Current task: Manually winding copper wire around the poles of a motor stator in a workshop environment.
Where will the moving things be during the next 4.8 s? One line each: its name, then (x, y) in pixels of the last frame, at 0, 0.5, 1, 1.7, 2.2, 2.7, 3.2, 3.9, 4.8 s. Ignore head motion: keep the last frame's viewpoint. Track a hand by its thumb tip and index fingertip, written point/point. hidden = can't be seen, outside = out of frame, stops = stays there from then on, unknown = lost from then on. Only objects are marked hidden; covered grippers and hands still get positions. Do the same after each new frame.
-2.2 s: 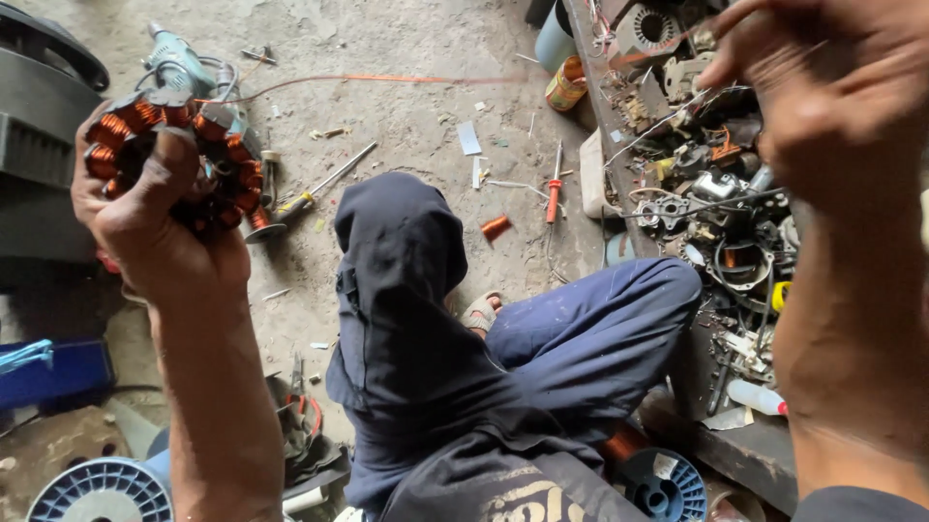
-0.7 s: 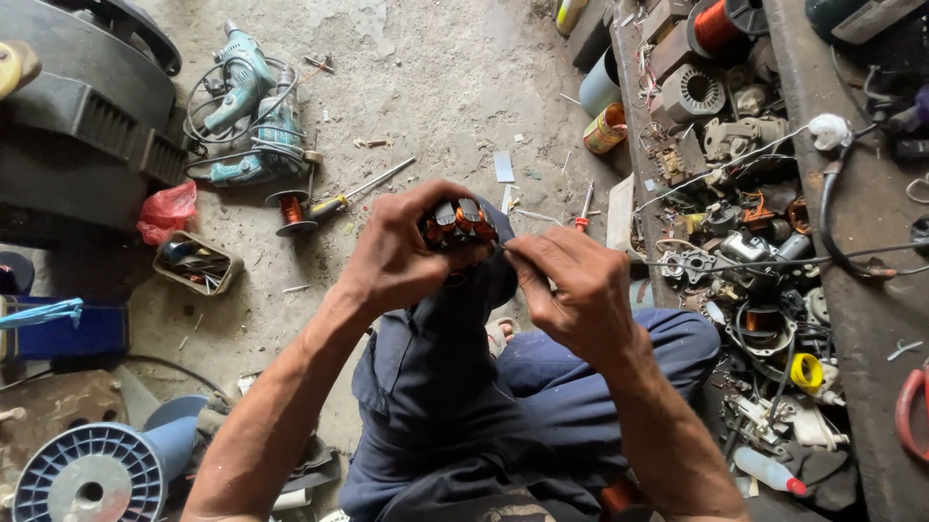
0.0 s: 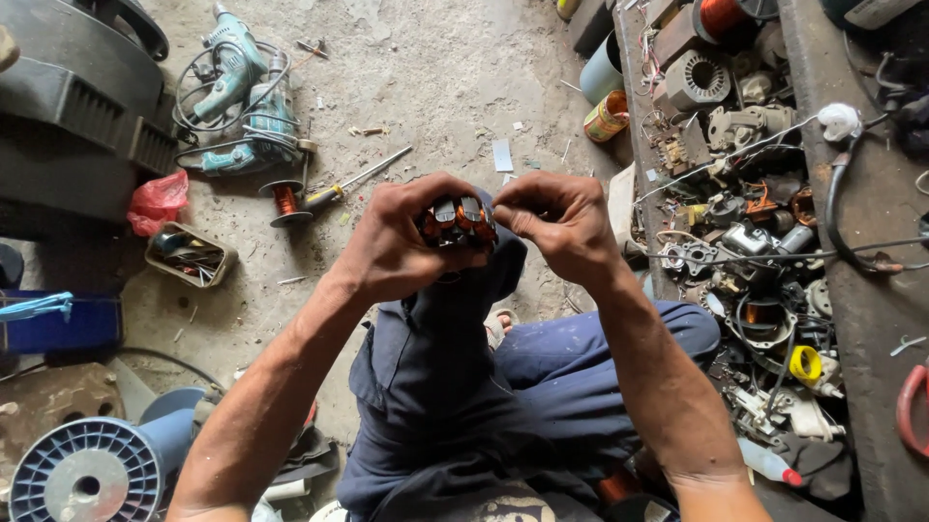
strand of copper wire: (492, 212) (494, 226) (504, 251) (496, 215) (500, 244) (507, 227) (495, 215) (510, 253) (504, 249)
right hand: (490, 213)/(494, 210) (492, 230)/(486, 220) (508, 257)/(504, 261) (497, 216)/(500, 210) (500, 253)/(493, 248) (512, 225)/(512, 227) (500, 218)/(496, 218) (514, 260)/(508, 261) (511, 261)/(499, 259)

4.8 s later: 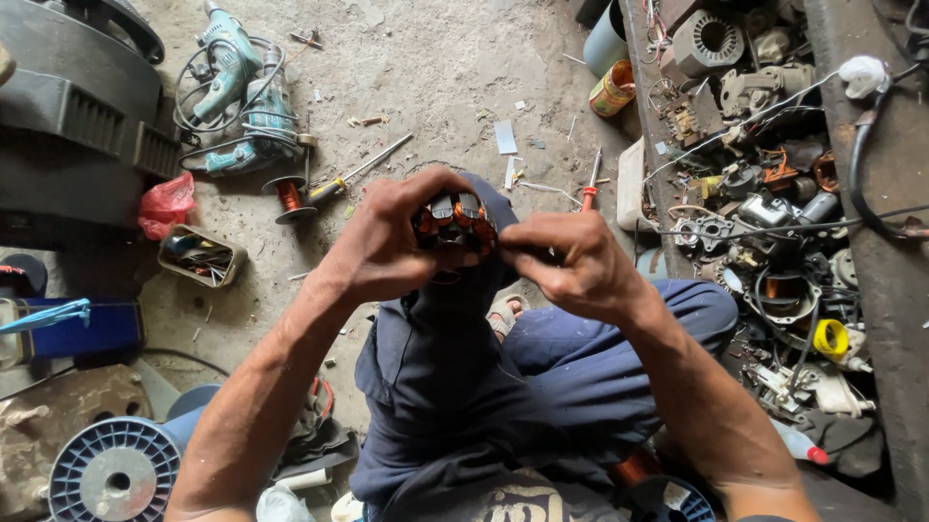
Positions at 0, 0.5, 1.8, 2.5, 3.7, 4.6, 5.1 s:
motor stator with copper coils: (453, 228) (457, 226) (457, 229) (457, 228) (453, 220) (467, 242) (462, 217)
strand of copper wire: (498, 241) (501, 226) (500, 227) (498, 226) (494, 219) (503, 234) (506, 238)
left hand: (476, 262)/(486, 204) (482, 265)/(490, 210) (480, 268)/(485, 212) (476, 261)/(484, 204) (489, 242)/(480, 202) (492, 272)/(494, 216) (493, 243)/(484, 183)
right hand: (505, 252)/(493, 251) (510, 219)/(510, 221) (506, 220)/(505, 221) (509, 227)/(499, 226) (498, 209)/(500, 214) (512, 239)/(501, 238) (516, 251)/(501, 252)

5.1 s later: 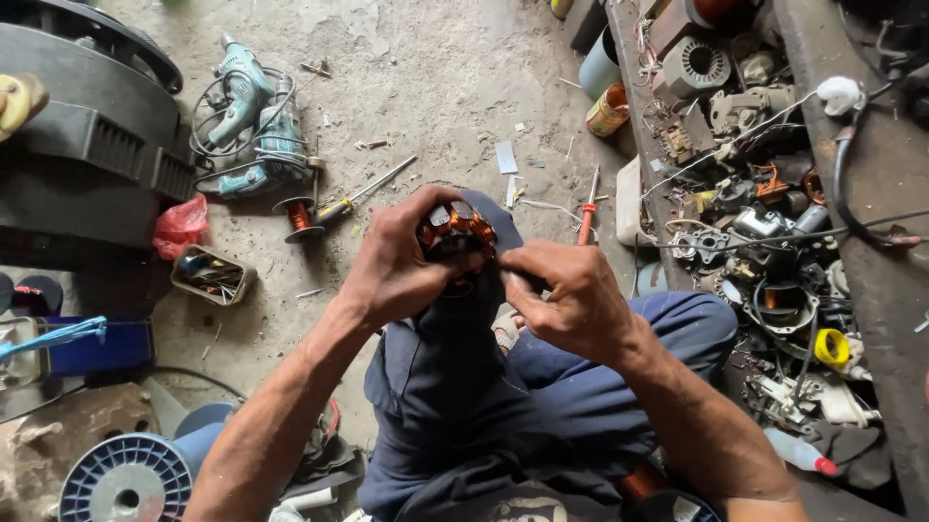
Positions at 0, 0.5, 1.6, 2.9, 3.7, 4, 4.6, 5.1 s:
motor stator with copper coils: (456, 239) (455, 238) (447, 249) (449, 263) (461, 245) (458, 255) (439, 257) (429, 263)
strand of copper wire: (498, 260) (497, 254) (486, 250) (489, 241) (496, 258) (491, 258) (478, 248) (465, 250)
left hand: (486, 264)/(477, 207) (485, 263)/(473, 211) (489, 269)/(471, 230) (466, 294)/(475, 241) (491, 265)/(471, 216) (487, 281)/(478, 224) (474, 274)/(464, 240) (465, 293)/(456, 254)
right hand: (508, 272)/(493, 273) (503, 263)/(489, 260) (500, 247)/(494, 247) (487, 250)/(485, 248) (502, 270)/(491, 273) (502, 259)/(490, 262) (488, 239)/(481, 242) (468, 253)/(474, 256)

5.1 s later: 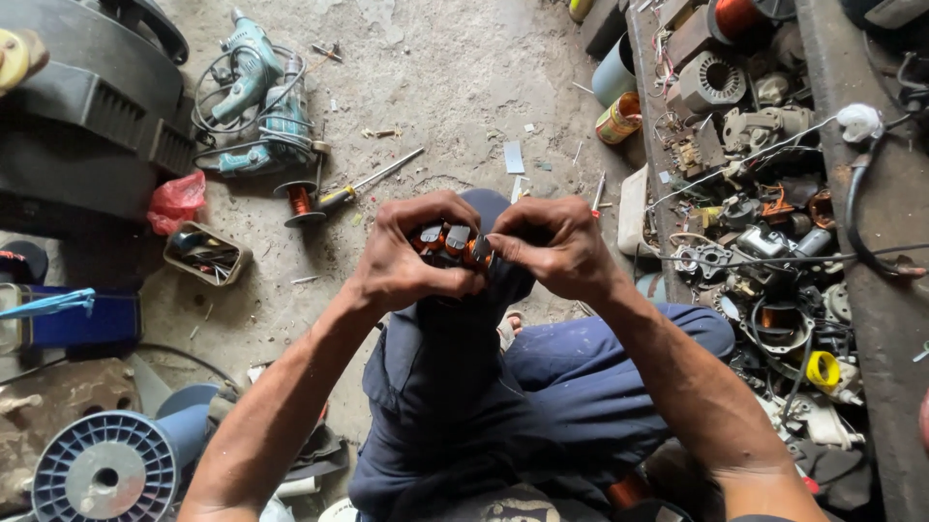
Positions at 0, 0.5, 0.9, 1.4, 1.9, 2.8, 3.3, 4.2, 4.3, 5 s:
motor stator with copper coils: (451, 249) (464, 301) (457, 309) (447, 248) (456, 242) (448, 234) (443, 223) (441, 230) (440, 231) (447, 239)
strand of copper wire: (486, 239) (489, 280) (491, 296) (490, 246) (502, 268) (488, 251) (487, 231) (481, 219) stops
left hand: (486, 281)/(479, 242) (469, 319)/(483, 299) (460, 336)/(481, 324) (481, 269)/(461, 214) (482, 253)/(460, 203) (483, 250)/(469, 199) (474, 242)/(454, 182) (476, 244)/(458, 203) (471, 247)/(459, 207) (475, 269)/(469, 218)
right hand: (490, 242)/(496, 245) (496, 276)/(501, 282) (499, 297)/(500, 303) (498, 262)/(488, 257) (528, 287)/(508, 275) (492, 275)/(485, 250) (495, 236)/(484, 237) (483, 217)/(487, 216) (481, 214)/(485, 214) (478, 221)/(481, 220)

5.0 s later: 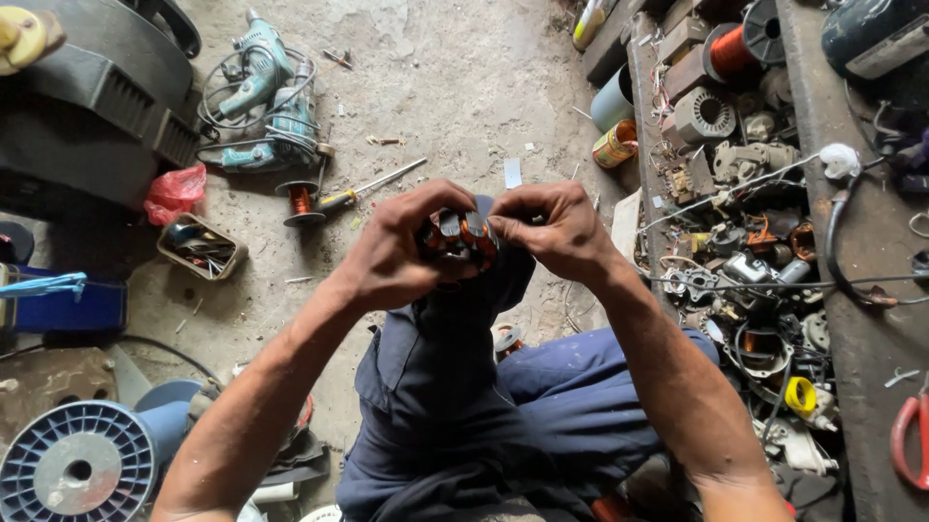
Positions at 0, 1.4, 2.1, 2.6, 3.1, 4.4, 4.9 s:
motor stator with copper coils: (457, 241) (473, 226) (466, 227) (460, 236) (467, 241) (467, 240) (459, 237)
strand of copper wire: (489, 219) (510, 239) (501, 233) (491, 221) (503, 225) (506, 247) (494, 226)
left hand: (482, 272)/(480, 222) (491, 252)/(493, 201) (500, 248)/(481, 211) (484, 257)/(482, 223) (479, 272)/(503, 218) (496, 263)/(487, 220) (484, 258)/(478, 225)
right hand: (486, 226)/(488, 225) (520, 239)/(510, 240) (513, 225)/(508, 227) (492, 217)/(498, 221) (501, 229)/(504, 230) (515, 238)/(509, 242) (496, 219)/(503, 227)

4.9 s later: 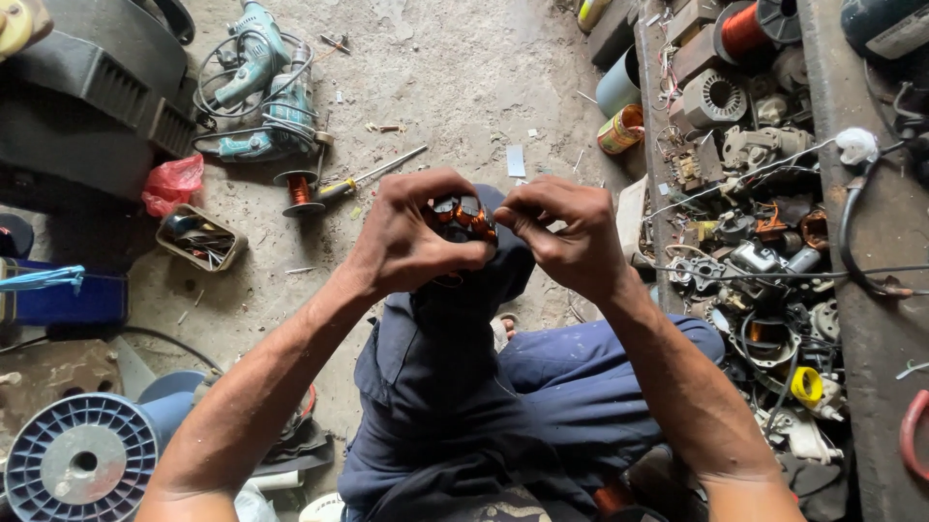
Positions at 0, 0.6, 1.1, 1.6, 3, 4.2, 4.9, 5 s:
motor stator with copper coils: (459, 226) (460, 233) (465, 227) (462, 233) (470, 235) (468, 236) stops
strand of copper wire: (495, 215) (499, 222) (503, 251) (504, 236) (507, 264) (506, 230) (510, 248) (510, 244)
left hand: (484, 248)/(479, 214) (476, 262)/(491, 200) (487, 259)/(485, 198) (487, 265)/(489, 207) (492, 269)/(496, 210) (492, 273)/(501, 215) stops
right hand: (497, 208)/(504, 216) (501, 229)/(499, 232) (511, 260)/(498, 262) (516, 227)/(508, 229) (516, 268)/(506, 272) (510, 235)/(506, 240) (519, 249)/(512, 251) (519, 236)/(516, 240)

